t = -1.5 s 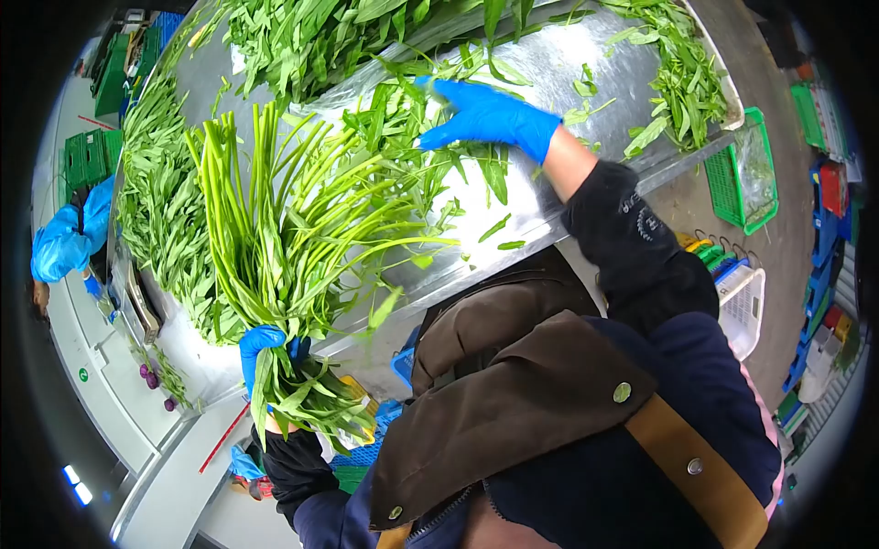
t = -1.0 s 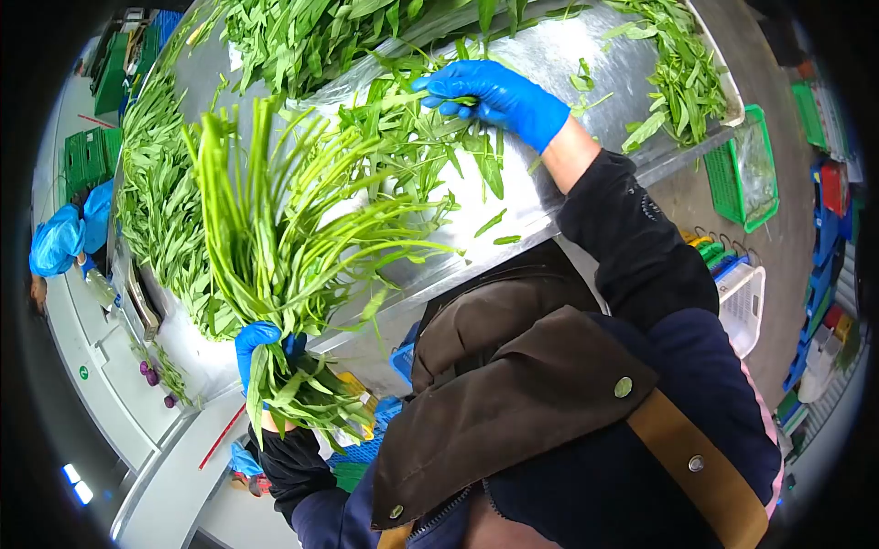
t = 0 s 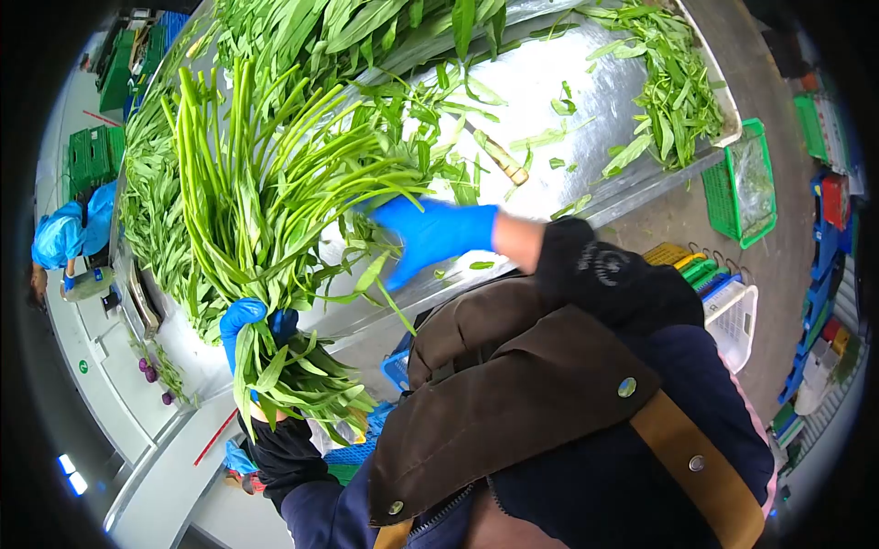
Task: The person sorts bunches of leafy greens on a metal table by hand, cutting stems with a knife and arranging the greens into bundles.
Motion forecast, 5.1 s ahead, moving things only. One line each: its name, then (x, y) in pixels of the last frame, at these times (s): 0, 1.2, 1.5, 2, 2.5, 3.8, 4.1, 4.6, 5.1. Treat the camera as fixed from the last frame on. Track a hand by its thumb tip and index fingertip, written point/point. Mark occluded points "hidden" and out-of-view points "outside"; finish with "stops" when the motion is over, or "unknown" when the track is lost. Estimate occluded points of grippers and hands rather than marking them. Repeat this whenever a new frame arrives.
bunch of long-stemmed water spinach: (264, 240) (246, 295) (260, 301) (258, 300) (262, 299) (253, 310) (235, 316) (231, 316) (230, 321)
left hand: (253, 311)/(251, 311) (253, 350)/(255, 351) (263, 364)/(261, 361) (257, 360)/(258, 362) (264, 361)/(267, 357) (259, 372)/(260, 373) (241, 369)/(248, 375) stops
right hand: (390, 284)/(362, 214) (349, 240)/(336, 233) (399, 152)/(381, 162) (355, 193)/(355, 186) (329, 239)/(334, 225) (307, 252)/(317, 233) (355, 208)/(361, 198) (285, 258)/(282, 277) (345, 214)/(345, 159)

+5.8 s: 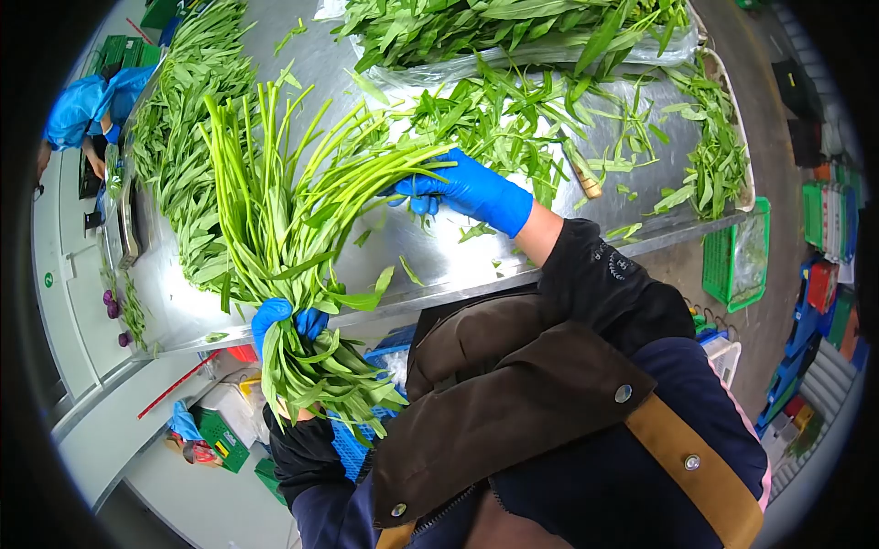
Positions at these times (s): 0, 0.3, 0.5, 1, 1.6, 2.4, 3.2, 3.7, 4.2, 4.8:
bunch of long-stemmed water spinach: (286, 247) (280, 256) (274, 262) (268, 292) (209, 302) (307, 148) (314, 213) (299, 226) (324, 223) (314, 235)
left hand: (274, 308)/(277, 321) (275, 318)/(277, 330) (269, 325)/(274, 342) (266, 348)/(271, 358) (215, 361)/(226, 372) (287, 227)/(282, 183) (282, 280)/(243, 234) (331, 187)/(292, 167) (341, 180)/(310, 160) (364, 250)/(374, 237)
right hand: (403, 185)/(390, 180) (483, 132)/(473, 120) (448, 147)/(452, 94) (391, 198)/(387, 196) (318, 230)/(297, 215) (456, 183)/(446, 155) (441, 147)/(441, 132) (336, 153)/(345, 144) (466, 105)/(470, 87) (336, 193)/(364, 179)

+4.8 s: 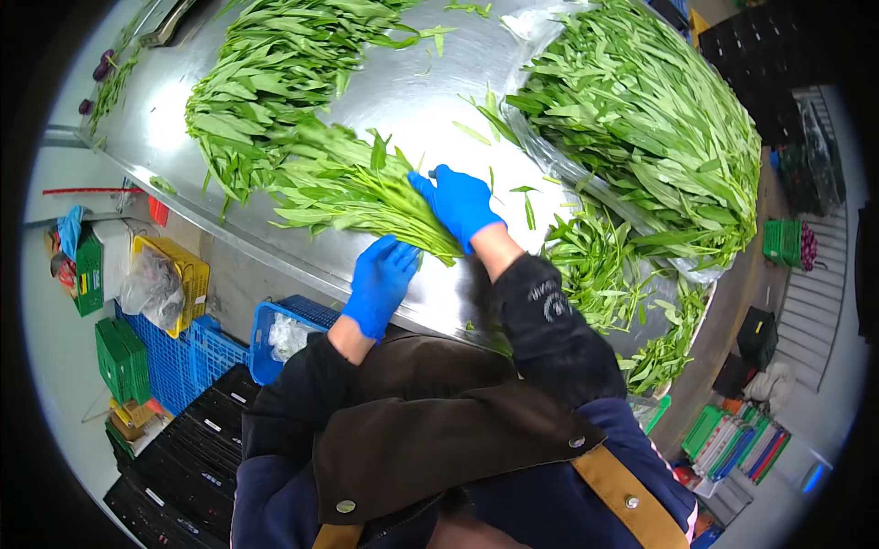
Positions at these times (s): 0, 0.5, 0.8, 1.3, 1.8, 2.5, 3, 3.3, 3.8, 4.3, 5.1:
bunch of long-stemmed water spinach: (354, 189) (374, 184) (400, 206) (398, 202) (243, 170) (417, 183) (418, 179) (414, 177) (410, 174) (421, 167) (403, 177)
left hand: (386, 240)/(401, 236) (383, 241)/(387, 216) (392, 277)/(405, 270) (397, 285)/(403, 268) (257, 210)/(267, 198) (436, 265)/(438, 238) (436, 265)/(441, 247) (437, 263)/(443, 248) (428, 265)/(436, 246) (430, 270)/(421, 243) (435, 273)/(428, 246)
right hand: (412, 178)/(433, 183) (400, 241)/(407, 222) (408, 281)/(410, 261) (415, 286)/(410, 264) (549, 202)/(534, 176) (410, 287)/(442, 241) (524, 256)/(501, 257) (440, 245)/(440, 244) (525, 235)/(494, 228) (334, 195)/(327, 181) (369, 179)/(378, 171)

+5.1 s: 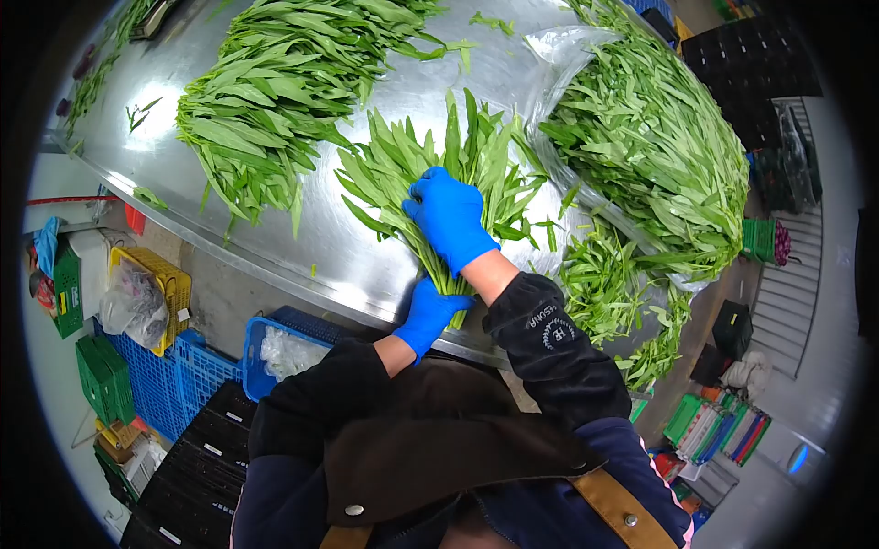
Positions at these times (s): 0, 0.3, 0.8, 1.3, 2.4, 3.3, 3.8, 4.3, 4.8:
bunch of long-stemmed water spinach: (433, 199) (431, 200) (441, 203) (453, 229) (234, 131) (266, 122) stops
pile of loose leaf trimmings: (600, 281) (600, 281) (600, 281) (600, 281) (600, 281) (606, 293) (596, 290) (596, 277) (580, 291)
left hand: (474, 299)/(462, 271) (473, 299)/(463, 272) (471, 300)/(467, 279) (443, 336)/(458, 292) (287, 240)/(281, 231) (398, 308)/(402, 232) (576, 351)/(605, 308) (508, 144)/(495, 113) (580, 294)/(594, 254)
right hand: (410, 205)/(417, 196) (419, 193)/(424, 191) (560, 133)/(543, 119) (469, 272)/(405, 249) (187, 122)/(184, 71) (564, 278)/(574, 259) (629, 342)/(639, 333) (595, 295)/(617, 281) (605, 323)/(613, 316)

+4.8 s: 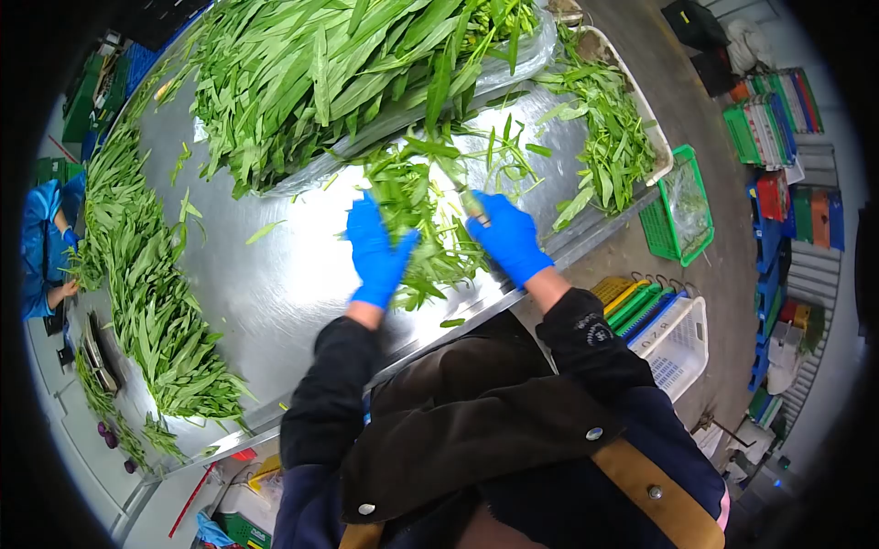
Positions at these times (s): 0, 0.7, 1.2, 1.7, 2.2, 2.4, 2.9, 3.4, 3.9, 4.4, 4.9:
curved knife with wooden handle: (466, 196) (484, 210) (535, 170) (584, 132) stops
pile of loose leaf trimmings: (423, 220) (501, 170) (648, 114) (638, 66) stops
left hand: (415, 231)/(374, 197) (431, 322)/(391, 279) (455, 143)/(407, 61) (520, 28)/outside outside outside outside outside outside outside outside
right hand: (475, 216)/(483, 196) (482, 228)/(474, 220) (616, 122)/(605, 127) (593, 92)/(598, 61) outside outside outside outside (523, 6)/outside outside outside

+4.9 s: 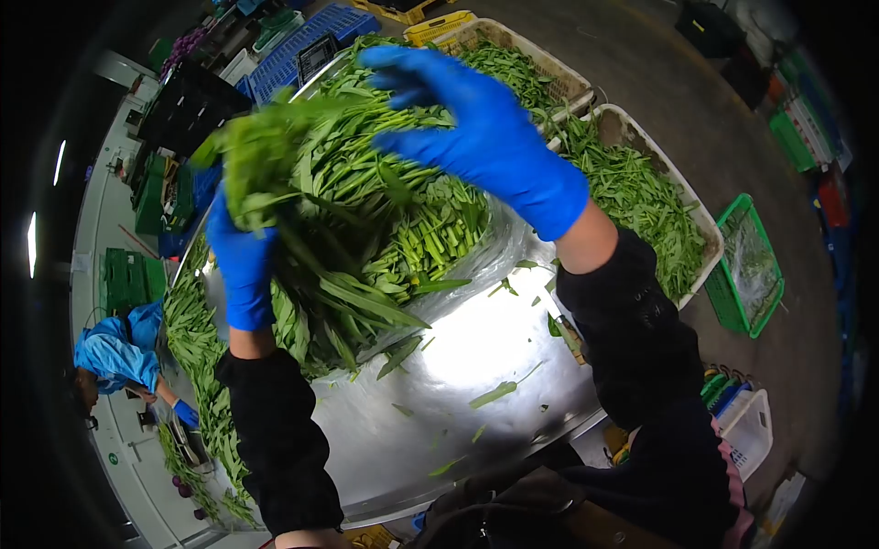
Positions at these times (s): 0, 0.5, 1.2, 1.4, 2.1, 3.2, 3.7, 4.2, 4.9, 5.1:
curved knife with wooden handle: (567, 334) (554, 320) (424, 444) (406, 454) (451, 445) (464, 414) stops
bunch of leafy water spinach: (288, 206) (279, 428) (344, 453) (344, 456) (341, 459) (348, 444) (334, 447) (318, 443) (351, 488) (353, 492)
left hand: (265, 204)/(243, 175) (245, 438)/(232, 411) (386, 430)/(344, 410) (380, 427)/(343, 410) (378, 428)/(342, 412) (354, 473)/(313, 456) (308, 480)/(308, 459) (300, 483)/(288, 463) (318, 514)/(304, 495) (319, 517)/(308, 501)
right hand: (387, 143)/(375, 61) (561, 337)/(562, 305) (436, 468)/(435, 453) (402, 449)/(401, 450) (442, 461)/(456, 450) (362, 488)/(368, 473) (417, 473)/(412, 470) (414, 469)/(411, 464) (361, 456)/(348, 444) (360, 464)/(370, 440)

